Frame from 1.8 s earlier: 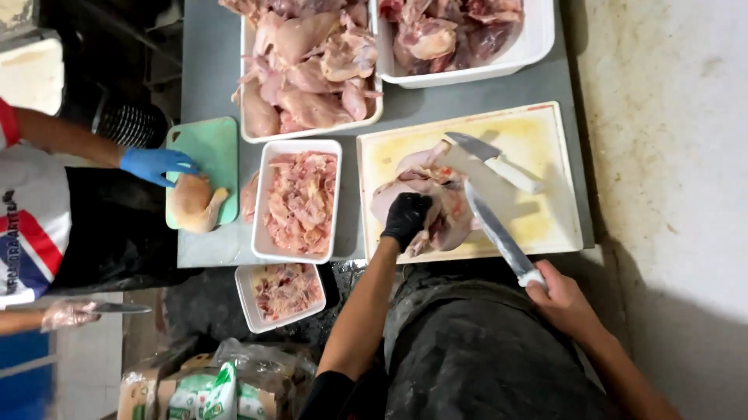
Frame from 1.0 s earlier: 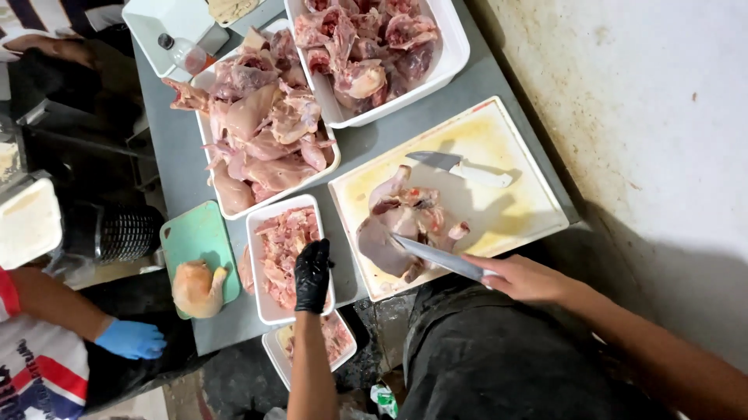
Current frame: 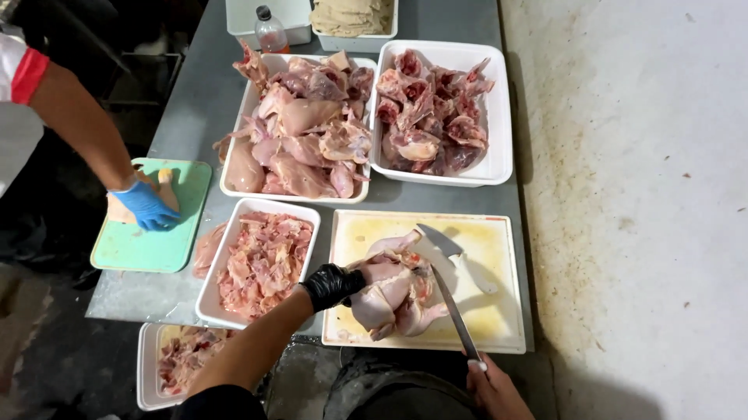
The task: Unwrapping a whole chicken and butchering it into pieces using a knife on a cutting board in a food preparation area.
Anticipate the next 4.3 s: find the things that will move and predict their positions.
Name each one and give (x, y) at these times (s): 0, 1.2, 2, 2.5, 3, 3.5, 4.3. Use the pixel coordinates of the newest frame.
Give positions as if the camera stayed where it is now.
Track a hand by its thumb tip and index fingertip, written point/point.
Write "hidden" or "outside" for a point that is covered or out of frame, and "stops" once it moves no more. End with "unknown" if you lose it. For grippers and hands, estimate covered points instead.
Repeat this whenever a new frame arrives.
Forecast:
large white-handled knife: (458, 322) (446, 245) (453, 272) (454, 278) (457, 281) (466, 294) (460, 286)
whole raw chicken: (393, 288) (390, 274) (392, 268) (401, 260) (397, 263) (387, 290) (386, 279)
left hand: (409, 251)/(416, 241) (364, 317)/(368, 306) (360, 288)/(368, 262) (377, 287)/(379, 290) (370, 282)/(373, 280) (363, 321)/(367, 321) (361, 331)/(379, 303)
right hand: (471, 360)/(464, 360) (448, 254)/(465, 279) (452, 284)/(454, 295) (457, 297)/(470, 300) (459, 299)/(461, 315) (464, 302)/(466, 316) (459, 296)/(462, 326)

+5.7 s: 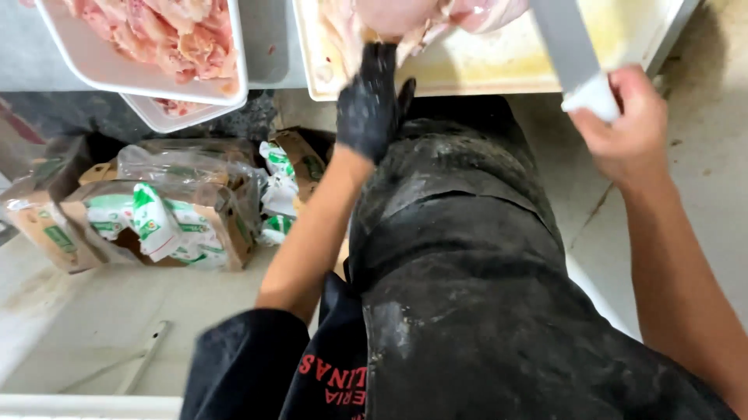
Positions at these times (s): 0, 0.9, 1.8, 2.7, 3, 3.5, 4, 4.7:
large white-handled knife: (570, 52) (442, 41) (530, 135) (535, 176) (511, 155) (394, 66) (489, 109) (512, 134)
whole raw chicken: (409, 14) (394, 23) outside outside outside outside outside outside
piece of chicken skin: hidden hidden hidden (324, 59) (325, 59) (345, 47) (350, 79) hidden
left hand: (408, 72)/(388, 38) (407, 54)/(402, 64) (361, 44)/(325, 1) (375, 33)/(386, 14) (387, 55)/(394, 39) (392, 73)/(381, 52) (350, 93)/(344, 76) (267, 157)/(251, 150)
right hand: (574, 103)/(597, 100) (579, 6)/(458, 8) (600, 176)/(562, 122) (588, 219)/(565, 172) (562, 208)/(533, 159) (457, 124)/(412, 84) (560, 179)/(519, 134) (544, 181)/(543, 136)

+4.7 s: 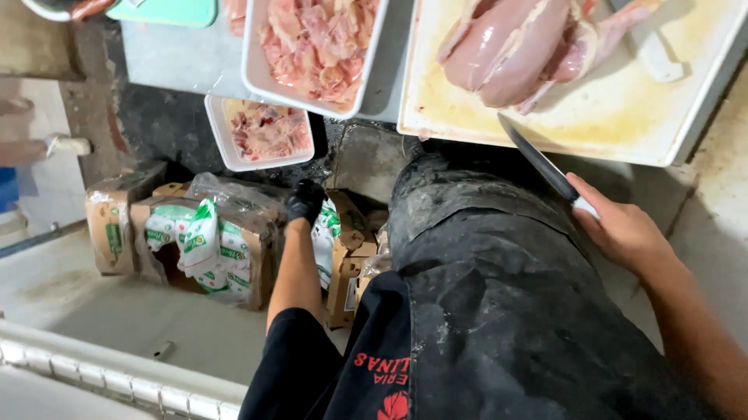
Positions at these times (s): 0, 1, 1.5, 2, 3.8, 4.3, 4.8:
large white-handled knife: (547, 170) (625, 165) (551, 163) (526, 156) (543, 142) (542, 128) (547, 124)
whole raw chicken: (520, 44) (528, 48) (537, 58) (552, 63) hidden (530, 61) (525, 42)
left hand: (323, 186)/(311, 179) (511, 92)/(524, 17) (520, 77)/(535, 9) (541, 62)/(551, 38) unknown
right hand: (575, 208)/(573, 178) (621, 209)/(613, 206) (564, 203)/(557, 188) (534, 195)/(528, 180) (546, 180)/(550, 162) (548, 171)/(551, 145) (554, 169)/(546, 153)

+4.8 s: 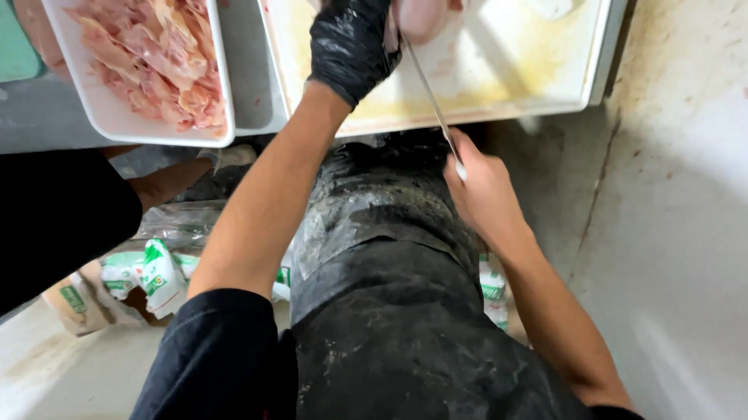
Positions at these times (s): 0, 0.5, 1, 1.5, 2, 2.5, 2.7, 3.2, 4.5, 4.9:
large white-handled knife: (436, 107) (572, 51) (351, 28) (293, 53) (314, 4) (394, 79) (386, 98) (394, 106) (468, 163) (466, 157)
whole raw chicken: (392, 12) outside (346, 11) (345, 10) (326, 36) (303, 21) (305, 8) outside (355, 7) (354, 12)
right hand: (454, 158)/(445, 138) (557, 148)/(582, 86) outside/(364, 4) outside/(309, 22) outside (391, 77)/(388, 51) (412, 114)/(388, 78) (435, 158)/(413, 111) (506, 195)/(489, 148) (500, 186)/(479, 140)

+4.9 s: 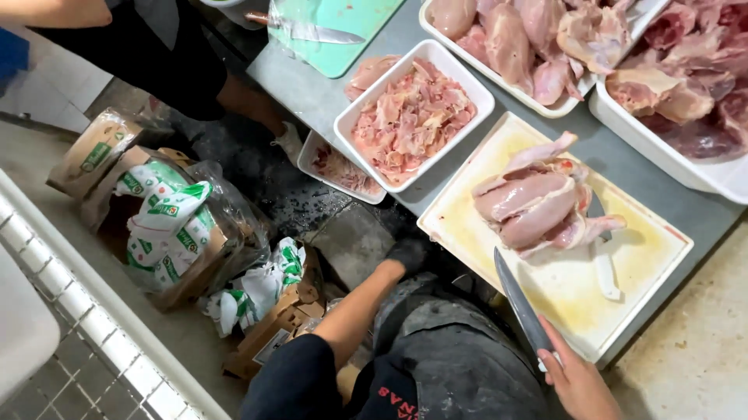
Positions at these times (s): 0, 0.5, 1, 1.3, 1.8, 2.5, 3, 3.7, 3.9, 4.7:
large white-handled knife: (528, 318) (518, 318) (551, 315) (569, 336) (563, 275) (533, 254) (529, 268) (516, 279) (509, 274) (534, 304)
whole raw chicken: (535, 204) (535, 204) (548, 204) (555, 206) (570, 231) (550, 233) stops
left hand: (429, 253)/(425, 228) (328, 190)/(311, 173) (499, 226)/(528, 182) (523, 236)/(536, 175) (550, 275)/(526, 204) (520, 269)/(520, 210) (521, 266)/(522, 210) (512, 262)/(518, 215) (516, 261)/(517, 199) (534, 226)/(529, 208)
right hand: (543, 350)/(540, 316) (528, 355)/(530, 314) (551, 368)/(565, 334) (561, 382)/(576, 358) (566, 325)/(567, 324) (519, 292)/(529, 296) (515, 306)/(526, 310) (505, 299)/(511, 305) (500, 298)/(509, 299) (524, 347)/(521, 348)

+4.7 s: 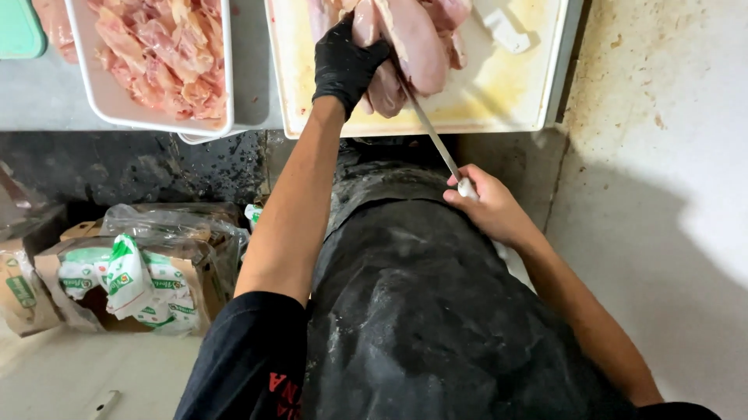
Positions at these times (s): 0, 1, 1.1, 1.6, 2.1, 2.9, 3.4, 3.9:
large white-handled knife: (435, 138) (415, 107) (418, 108) (423, 102) (430, 112) (465, 55) (433, 127) (422, 134)
whole raw chicken: (400, 47) (398, 45) (400, 46) (395, 43) (396, 45) (398, 53) (404, 62) (402, 69)
left hand: (385, 42)/(369, 20) (379, 44)/(363, 13) (380, 46)/(363, 16) (374, 50)/(367, 24) (375, 49)/(361, 12) (390, 70)/(368, 31) (397, 74)/(377, 36) (386, 81)/(375, 38)
right hand: (448, 192)/(451, 189) (409, 140)/(421, 148) (412, 141)/(424, 148) (415, 139)/(425, 143) (434, 159)/(438, 163) (442, 114)/(478, 78) (463, 184)/(456, 141) (456, 199)/(442, 152)

